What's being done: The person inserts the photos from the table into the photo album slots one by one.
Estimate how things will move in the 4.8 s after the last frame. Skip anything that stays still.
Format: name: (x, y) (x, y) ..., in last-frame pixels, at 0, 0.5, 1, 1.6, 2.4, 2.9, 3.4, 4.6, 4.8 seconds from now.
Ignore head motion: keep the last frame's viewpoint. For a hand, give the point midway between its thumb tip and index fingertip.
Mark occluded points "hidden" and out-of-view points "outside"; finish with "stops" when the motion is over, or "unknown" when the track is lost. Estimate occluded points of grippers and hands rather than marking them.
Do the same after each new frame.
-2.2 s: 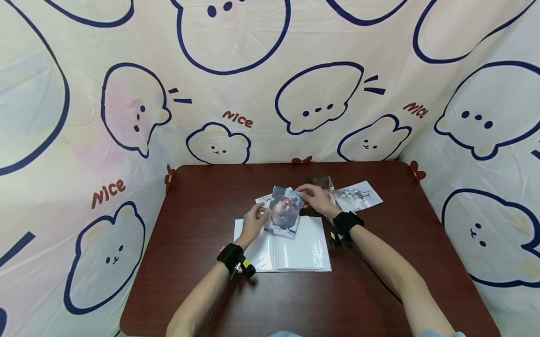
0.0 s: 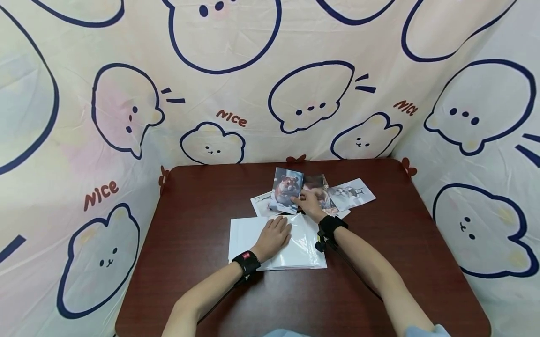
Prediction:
blue-gray photo of a brown animal: (286, 191) (289, 194) (292, 193) (290, 197) (288, 200) (286, 204) (288, 217) (288, 233) (288, 235)
left hand: (299, 230) (299, 230) (299, 229) (299, 229) (303, 235) (310, 258) stops
right hand: (307, 200) (304, 201) (308, 203) (305, 205) (305, 188) (302, 186) (301, 199) (295, 213) (295, 215)

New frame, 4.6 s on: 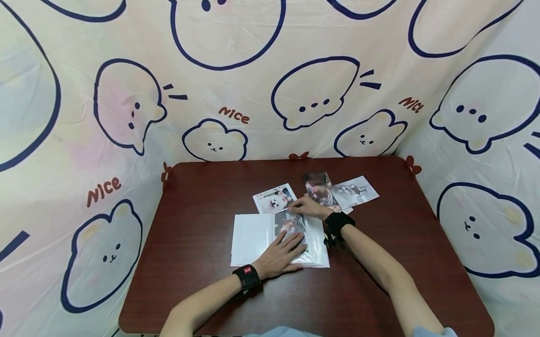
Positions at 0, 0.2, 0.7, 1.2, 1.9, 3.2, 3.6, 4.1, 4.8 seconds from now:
white-bordered photo of a white dog: (275, 199) (275, 199) (275, 199) (275, 199) (275, 199) (271, 198) (273, 192) (284, 190) (285, 196)
left hand: (313, 256) (313, 256) (281, 222) (253, 212) (250, 220) (304, 239) (298, 232) (275, 192) (281, 194)
right hand: (297, 211) (297, 212) (296, 210) (273, 244) (282, 223) (301, 198) (302, 187) (309, 177) (304, 201)

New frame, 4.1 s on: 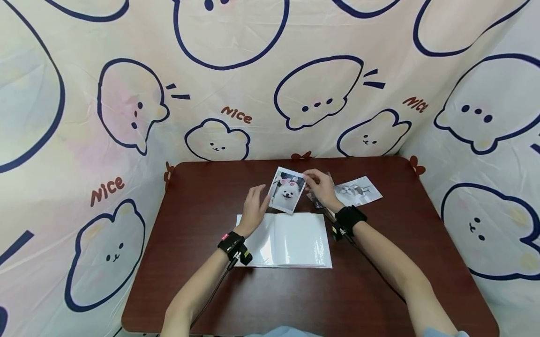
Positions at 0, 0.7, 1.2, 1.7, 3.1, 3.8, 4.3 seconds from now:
white-bordered photo of a white dog: (286, 190) (287, 197) (301, 185) (293, 189) (296, 195) (293, 202) (292, 201)
left hand: (277, 192) (284, 194) (293, 212) (304, 228) (305, 227) (304, 228) (315, 258)
right hand: (312, 177) (307, 201) (318, 195) (309, 194) (313, 197) (309, 199) (306, 182)

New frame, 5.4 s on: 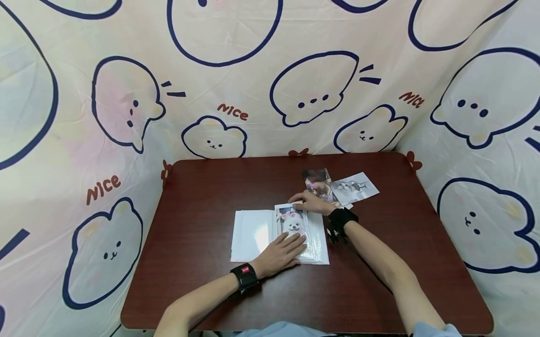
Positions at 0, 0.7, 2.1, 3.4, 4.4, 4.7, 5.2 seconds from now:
pale photo with a gray figure: (354, 188) (354, 188) (354, 188) (351, 188) (344, 181) (325, 184) (298, 186)
left hand: (312, 253) (306, 244) (283, 222) (302, 239) (302, 231) (300, 223) (300, 222)
right hand: (300, 205) (302, 201) (308, 202) (378, 190) (364, 181) (344, 182) (317, 184)

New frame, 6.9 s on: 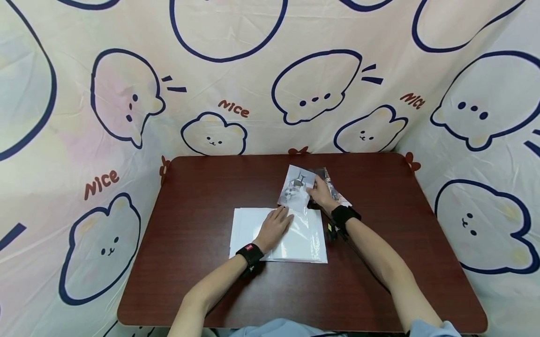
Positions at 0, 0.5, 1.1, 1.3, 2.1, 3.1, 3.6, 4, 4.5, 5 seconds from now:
pale photo with a gray figure: (296, 188) (297, 190) (293, 195) (292, 194) (290, 212) (290, 224) (291, 225) stops
left hand: (300, 220) (300, 220) (306, 232) (310, 248) (307, 252) stops
right hand: (316, 182) (316, 184) (310, 179) (307, 175) (301, 192) (299, 203) (299, 205) (298, 205) (299, 209) (293, 210)

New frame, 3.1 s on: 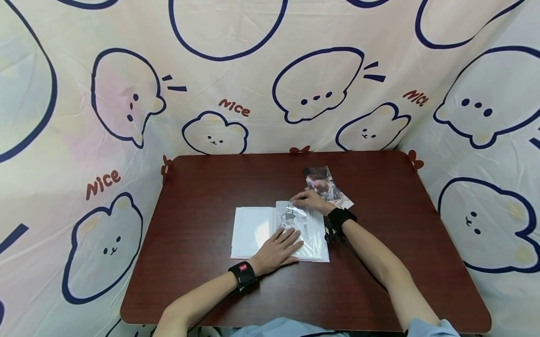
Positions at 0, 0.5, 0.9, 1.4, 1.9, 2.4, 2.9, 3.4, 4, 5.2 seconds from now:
left hand: (309, 251) (309, 251) (309, 251) (310, 251) (309, 251) (310, 252) (311, 252) (310, 252) (288, 211) (259, 212)
right hand: (301, 202) (300, 204) (299, 204) (300, 207) (295, 209) (303, 210) (304, 207) (305, 206) (294, 205) (321, 190)

